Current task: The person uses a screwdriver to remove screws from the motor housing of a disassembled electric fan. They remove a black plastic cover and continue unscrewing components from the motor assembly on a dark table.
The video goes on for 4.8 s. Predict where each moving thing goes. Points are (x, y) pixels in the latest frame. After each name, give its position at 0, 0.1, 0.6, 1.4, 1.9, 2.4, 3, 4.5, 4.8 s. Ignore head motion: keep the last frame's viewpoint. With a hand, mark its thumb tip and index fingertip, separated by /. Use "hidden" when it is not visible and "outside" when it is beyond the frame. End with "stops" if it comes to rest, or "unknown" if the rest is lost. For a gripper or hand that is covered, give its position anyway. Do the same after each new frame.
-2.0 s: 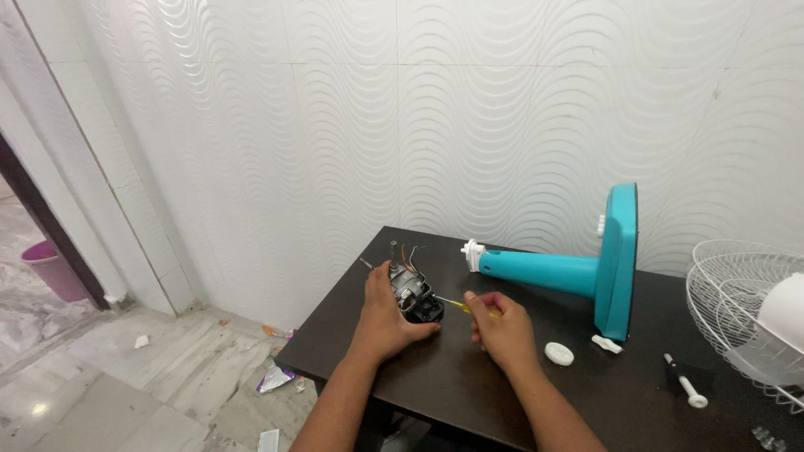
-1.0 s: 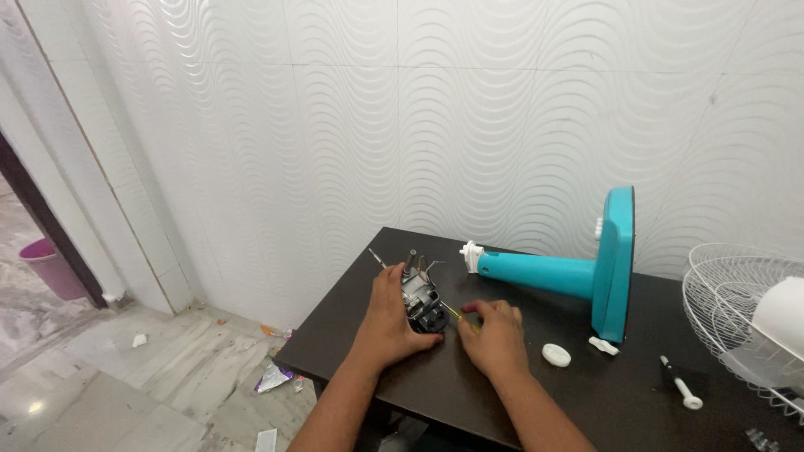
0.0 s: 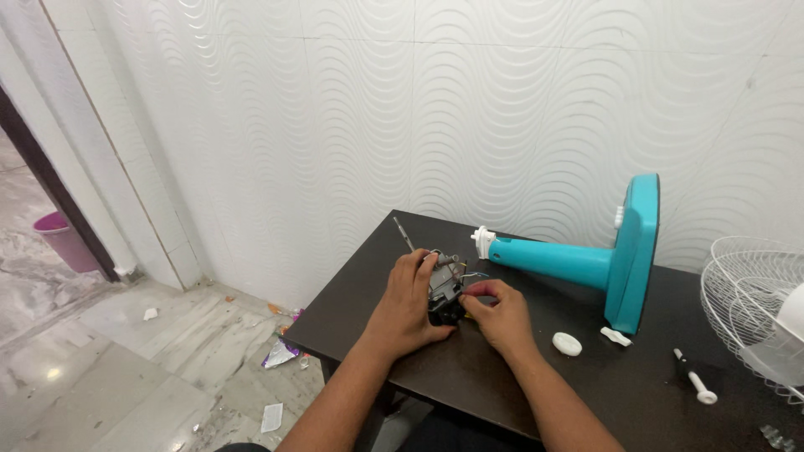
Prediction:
left hand: (450, 329)/(434, 253) (449, 329)/(434, 253) (450, 330)/(434, 253) (451, 331)/(435, 254) (451, 330)/(435, 252) (451, 329)/(435, 252) (451, 329)/(435, 253) (456, 326)/(414, 245) (455, 322)/(409, 243)
right hand: (464, 299)/(468, 293) (463, 299)/(468, 293) (464, 298)/(468, 294) (466, 299)/(468, 299) (464, 297)/(467, 294) (466, 297)/(471, 292) (467, 298)/(471, 294) (484, 292)/(478, 289) (477, 319)/(481, 306)

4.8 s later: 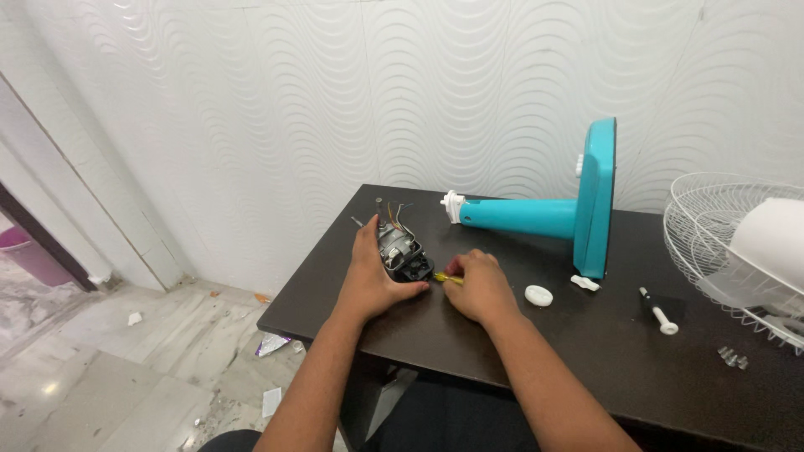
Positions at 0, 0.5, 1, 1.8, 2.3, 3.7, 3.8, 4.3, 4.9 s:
metal fan motor: (394, 245) (385, 237) (384, 238) (387, 239) (387, 239) (412, 244) (412, 244) (408, 246) (404, 246)
yellow screwdriver: (446, 277) (451, 251) (447, 253) (452, 252) (448, 255) (455, 261) (455, 261) (451, 261) hidden
left hand: (425, 288)/(373, 215) (419, 278)/(358, 212) (419, 278)/(359, 212) (420, 279)/(361, 213) (419, 279)/(360, 213) (423, 294)/(403, 221) (423, 294)/(403, 221) (426, 297)/(395, 218) (431, 297)/(382, 214)
right hand: (449, 282)/(452, 270) (454, 245)/(462, 249) (453, 247)/(453, 260) (448, 250)/(452, 247) (448, 246)/(446, 252) (435, 261)/(439, 255) stops

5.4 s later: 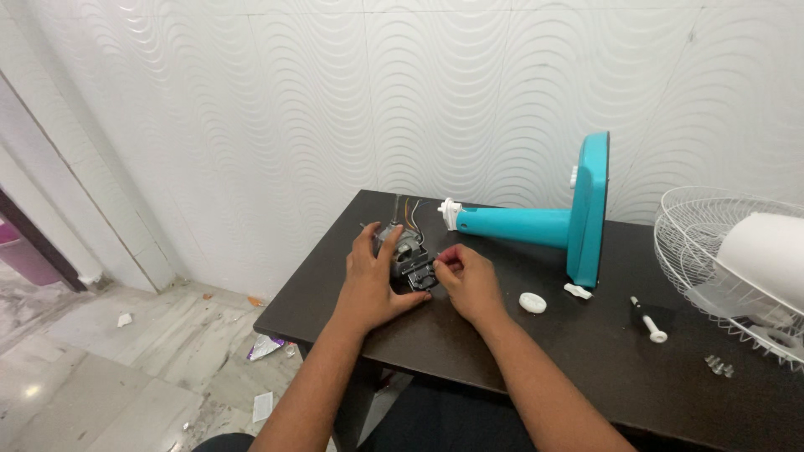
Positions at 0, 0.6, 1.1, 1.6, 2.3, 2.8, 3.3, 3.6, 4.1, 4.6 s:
left hand: (425, 298)/(397, 226) (423, 298)/(419, 261) (422, 298)/(414, 266) (420, 301)/(406, 269) (420, 300)/(410, 269) (421, 303)/(409, 273) (421, 302)/(407, 271) (418, 300)/(407, 268) (418, 301)/(416, 264) (416, 301)/(418, 262)

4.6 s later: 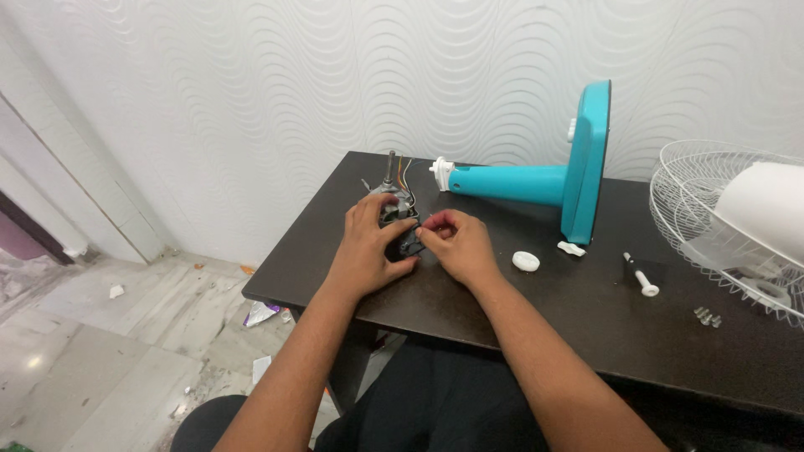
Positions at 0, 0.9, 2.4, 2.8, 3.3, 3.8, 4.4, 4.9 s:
black plastic gearbox cover: (406, 242) (409, 240) (408, 233) (408, 233) (413, 237) (400, 238) (412, 237) (440, 229)
small metal screw: hidden (426, 226) (740, 327) (720, 319) hidden hidden hidden hidden
left hand: (410, 263)/(411, 223) (411, 262)/(415, 224) (416, 251)/(401, 218) (418, 253)/(402, 221) (422, 256)/(406, 221) (411, 253)/(393, 222) (405, 238)/(393, 222) (374, 235)/(377, 223)
right hand: (421, 233)/(428, 230) (424, 231)/(427, 231) (740, 333)/(753, 327) (726, 328)/(732, 321) (745, 335)/(762, 329) (435, 255)/(431, 214) (413, 255)/(411, 216) (431, 245)/(428, 207)

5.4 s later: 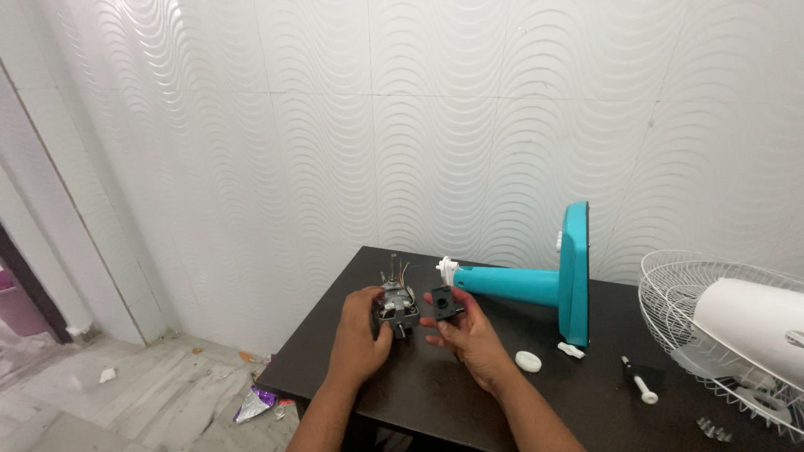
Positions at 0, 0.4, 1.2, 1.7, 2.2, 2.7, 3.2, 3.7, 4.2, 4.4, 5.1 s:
yellow screwdriver: (455, 339) (455, 339) (455, 339) (455, 339) (455, 339) (455, 339) (455, 339) (455, 339) (455, 339) (455, 339) (455, 308)
black plastic gearbox cover: (446, 303) (453, 307) (475, 310) (478, 325) (483, 325) (491, 318) (490, 328) (556, 365) (580, 381) stops
left hand: (384, 322)/(379, 290) (379, 325)/(372, 287) (384, 309)/(368, 291) (369, 308)/(366, 291) (373, 308)/(367, 290) (397, 319)/(369, 288) (396, 320)/(371, 290) (396, 321)/(384, 289) (376, 315)/(379, 283) (359, 306)/(359, 283) (376, 301)/(365, 285)
right hand: (438, 324)/(444, 289) (450, 333)/(452, 286) (470, 312)/(484, 295) (481, 327)/(480, 308) (488, 335)/(481, 308) (491, 324)/(483, 305) (490, 345)/(485, 326) (563, 391)/(551, 354) (474, 358)/(485, 330) (437, 341)/(459, 319) (459, 316)/(461, 315)

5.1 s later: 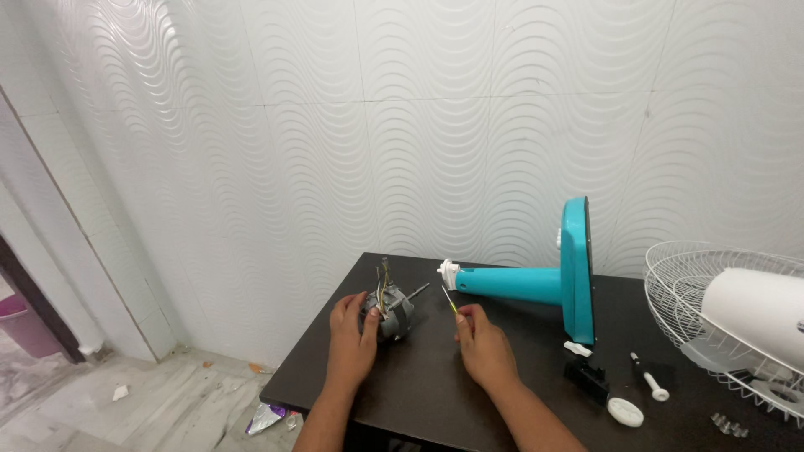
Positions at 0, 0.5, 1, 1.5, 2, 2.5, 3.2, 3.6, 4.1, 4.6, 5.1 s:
yellow screwdriver: (455, 310) (450, 320) (451, 321) (450, 322) (450, 324) (433, 335) (434, 336) (436, 336) (438, 338) stops
left hand: (375, 306)/(363, 291) (380, 321)/(364, 292) (366, 316)/(351, 295) (383, 321)/(360, 293) (367, 316)/(349, 294) (391, 324)/(392, 341) (393, 329)/(398, 342) (392, 329)/(393, 341) (392, 327)/(396, 338) (386, 325)/(393, 329) (382, 321)/(386, 334)
right hand: (459, 317)/(462, 316) (448, 321)/(453, 319) (447, 319)/(454, 316) (444, 321)/(453, 315) (447, 321)/(454, 322) (434, 336)/(440, 333) (432, 335)/(440, 332) (434, 335)/(441, 333) (435, 337)/(444, 333) (434, 341)/(443, 341) (441, 336)/(447, 337)

